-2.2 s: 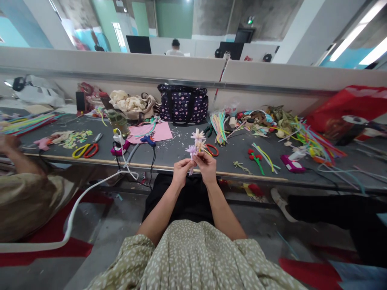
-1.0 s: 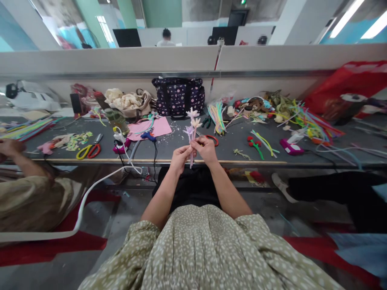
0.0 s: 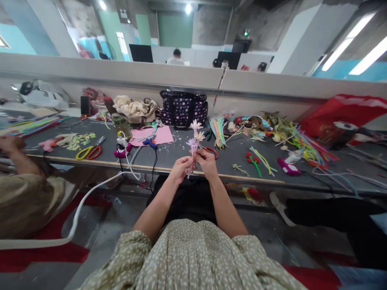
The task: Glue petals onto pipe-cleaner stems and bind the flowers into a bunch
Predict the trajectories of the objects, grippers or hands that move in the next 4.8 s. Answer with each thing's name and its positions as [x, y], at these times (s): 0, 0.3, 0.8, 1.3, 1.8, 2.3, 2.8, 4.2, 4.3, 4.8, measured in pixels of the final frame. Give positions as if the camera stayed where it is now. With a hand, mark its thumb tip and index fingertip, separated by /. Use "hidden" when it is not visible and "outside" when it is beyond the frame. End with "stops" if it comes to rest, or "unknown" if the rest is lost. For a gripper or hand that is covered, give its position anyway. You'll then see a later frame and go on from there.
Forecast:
bunch of pastel pipe-cleaner flowers: [194, 146] [198, 145] [195, 155] [197, 154] [197, 150] [195, 153] [192, 153] [198, 153] [198, 151] [189, 145]
right hand: [193, 154]/[192, 155] [194, 155]/[195, 158] [194, 159]/[193, 165] [194, 160]/[192, 161] [194, 162]/[195, 163] [194, 162]/[196, 162] [199, 159]/[197, 161] [197, 160]/[198, 159] [197, 161]/[199, 159] [189, 173]/[190, 173]

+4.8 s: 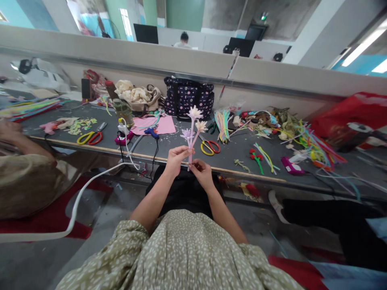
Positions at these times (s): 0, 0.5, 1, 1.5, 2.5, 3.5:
right hand: [189, 166]/[190, 166] [192, 165]/[191, 167] [190, 165]/[190, 169] [188, 166]/[190, 170] [186, 167]/[188, 167] [191, 157]/[192, 159]

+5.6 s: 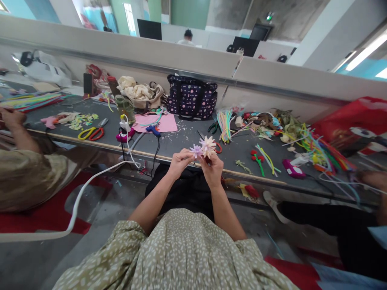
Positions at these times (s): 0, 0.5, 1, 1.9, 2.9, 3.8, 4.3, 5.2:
bunch of pastel pipe-cleaner flowers: [203, 151] [202, 151] [203, 151] [206, 148] [190, 135] [190, 107] [187, 109] [187, 109]
left hand: [196, 158]/[196, 159] [195, 155]/[197, 157] [196, 157]/[196, 160] [198, 158]/[198, 156] [192, 145]/[191, 144] [192, 114]/[191, 115] [188, 114]/[187, 115] [188, 116]/[188, 117]
right hand: [198, 156]/[200, 159] [198, 156]/[198, 157] [195, 156]/[197, 157] [197, 153]/[198, 155] [200, 146]/[198, 144] [194, 129]/[193, 128] [223, 124]/[228, 125] [238, 128]/[239, 130]

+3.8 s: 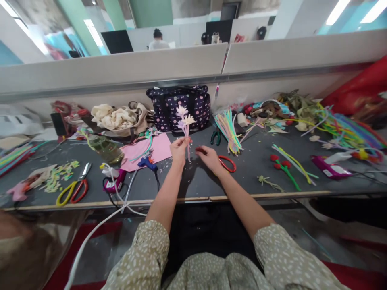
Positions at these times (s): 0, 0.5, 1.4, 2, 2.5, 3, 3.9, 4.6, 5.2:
bunch of pastel pipe-cleaner flowers: [186, 129] [182, 129] [182, 129] [182, 129] [179, 128] [177, 129] [176, 127] stops
left hand: [190, 138]/[189, 138] [184, 136]/[184, 137] [185, 137]/[185, 138] [184, 137]/[184, 138] [182, 137]/[182, 137] [179, 136]/[179, 138] stops
right hand: [197, 152]/[196, 150] [229, 133]/[234, 131] [247, 133]/[248, 133] [237, 133]/[235, 134] [225, 127]/[224, 128] [220, 127]/[222, 129] [222, 124]/[221, 126] [217, 123]/[220, 125] [216, 123]/[219, 122]

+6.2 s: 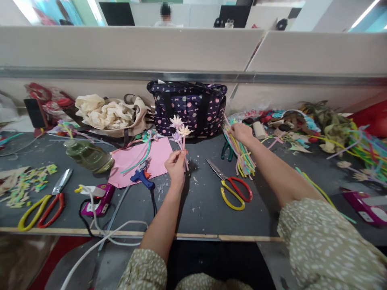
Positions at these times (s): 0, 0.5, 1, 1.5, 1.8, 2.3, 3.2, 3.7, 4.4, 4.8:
bunch of pastel pipe-cleaner flowers: [181, 137] [182, 139] [183, 140] [184, 141] [189, 141] [201, 147] [209, 149] [214, 150] [216, 150] [210, 148]
long pink pipe cleaner: hidden [240, 129] [245, 103] [234, 158] [234, 161] [233, 176] stops
right hand: [229, 131]/[232, 131] [230, 121]/[235, 121] [245, 107]/[236, 103] [221, 157]/[215, 155] [222, 159]/[216, 157] [208, 165]/[204, 161] [213, 162]/[211, 163] stops

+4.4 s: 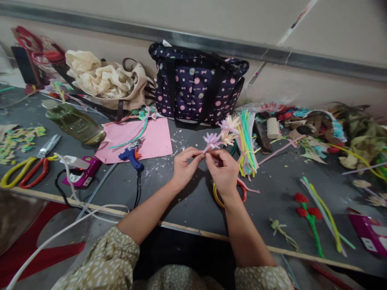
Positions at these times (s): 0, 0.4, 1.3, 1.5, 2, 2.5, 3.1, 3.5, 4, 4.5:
bunch of pastel pipe-cleaner flowers: [216, 141] [209, 137] [220, 143] [220, 142] [220, 143] [216, 145] stops
left hand: [206, 156]/[206, 156] [204, 153]/[204, 154] [206, 157]/[206, 159] [206, 156]/[206, 159] [206, 155]/[207, 158] [205, 155]/[203, 160] [203, 154]/[201, 157] [203, 157]/[201, 159] [203, 163]/[202, 165] [208, 161]/[208, 164]

